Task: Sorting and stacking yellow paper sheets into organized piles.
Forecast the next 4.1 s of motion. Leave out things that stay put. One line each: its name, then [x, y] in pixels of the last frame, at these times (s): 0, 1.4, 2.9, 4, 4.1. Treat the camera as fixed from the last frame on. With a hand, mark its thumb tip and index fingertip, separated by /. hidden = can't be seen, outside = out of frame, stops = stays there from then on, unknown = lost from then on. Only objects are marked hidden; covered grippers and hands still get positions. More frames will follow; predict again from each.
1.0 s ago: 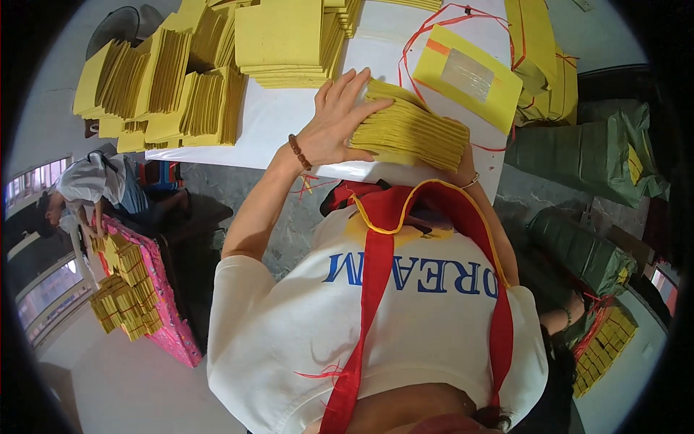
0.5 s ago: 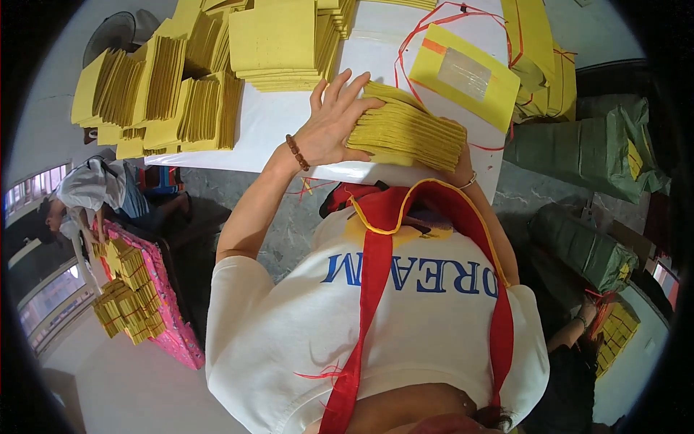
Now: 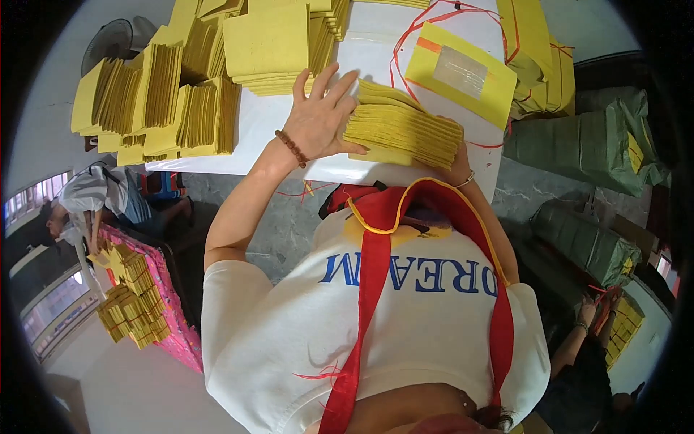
stack of folded yellow papers: [403, 127] [449, 86] [427, 97] [272, 122] [267, 125]
left hand: [356, 149]/[353, 102] [405, 81]/[400, 51] [413, 87]/[388, 71] [237, 136]/[246, 127] [233, 135]/[243, 126]
right hand: [416, 156]/[434, 122] [472, 107]/[450, 88] [455, 112]/[428, 97] [289, 124]/[294, 110] [284, 124]/[291, 109]

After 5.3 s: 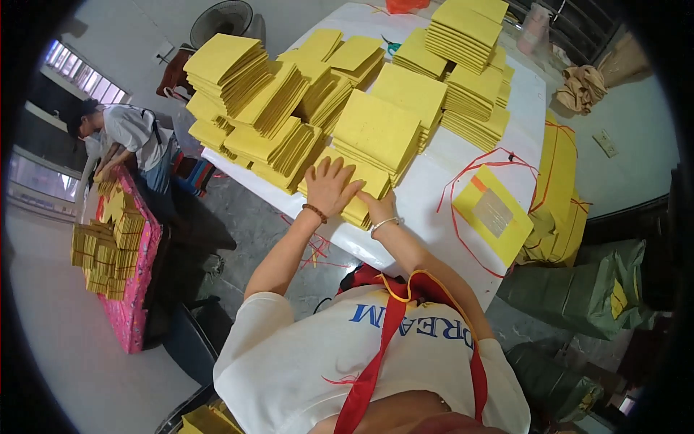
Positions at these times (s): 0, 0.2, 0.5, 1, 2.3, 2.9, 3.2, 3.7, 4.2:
yellow sheet with silver foil: [493, 213] [493, 213] [493, 213] [493, 213] [484, 229] [476, 219] [516, 185] [449, 219] [440, 213]
red plastic string: [453, 184] [453, 184] [453, 184] [453, 184] [316, 255] [360, 284] [396, 242] [367, 210] [395, 276]
left hand: [358, 187]/[350, 166] [356, 188]/[351, 164] [347, 182]/[344, 158] [421, 239]/[437, 218] [163, 242]/[174, 241] [296, 242]/[304, 228] [475, 262]/[474, 259] [425, 197]/[446, 205] [436, 206]/[438, 202]
right hand: [356, 193]/[374, 182] [361, 192]/[366, 181] [409, 200]/[416, 185] [458, 246]/[459, 243] [499, 275]/[508, 253] [491, 232]/[512, 202] [535, 198]/[527, 191] [476, 233]/[466, 220] [466, 225]/[448, 212]

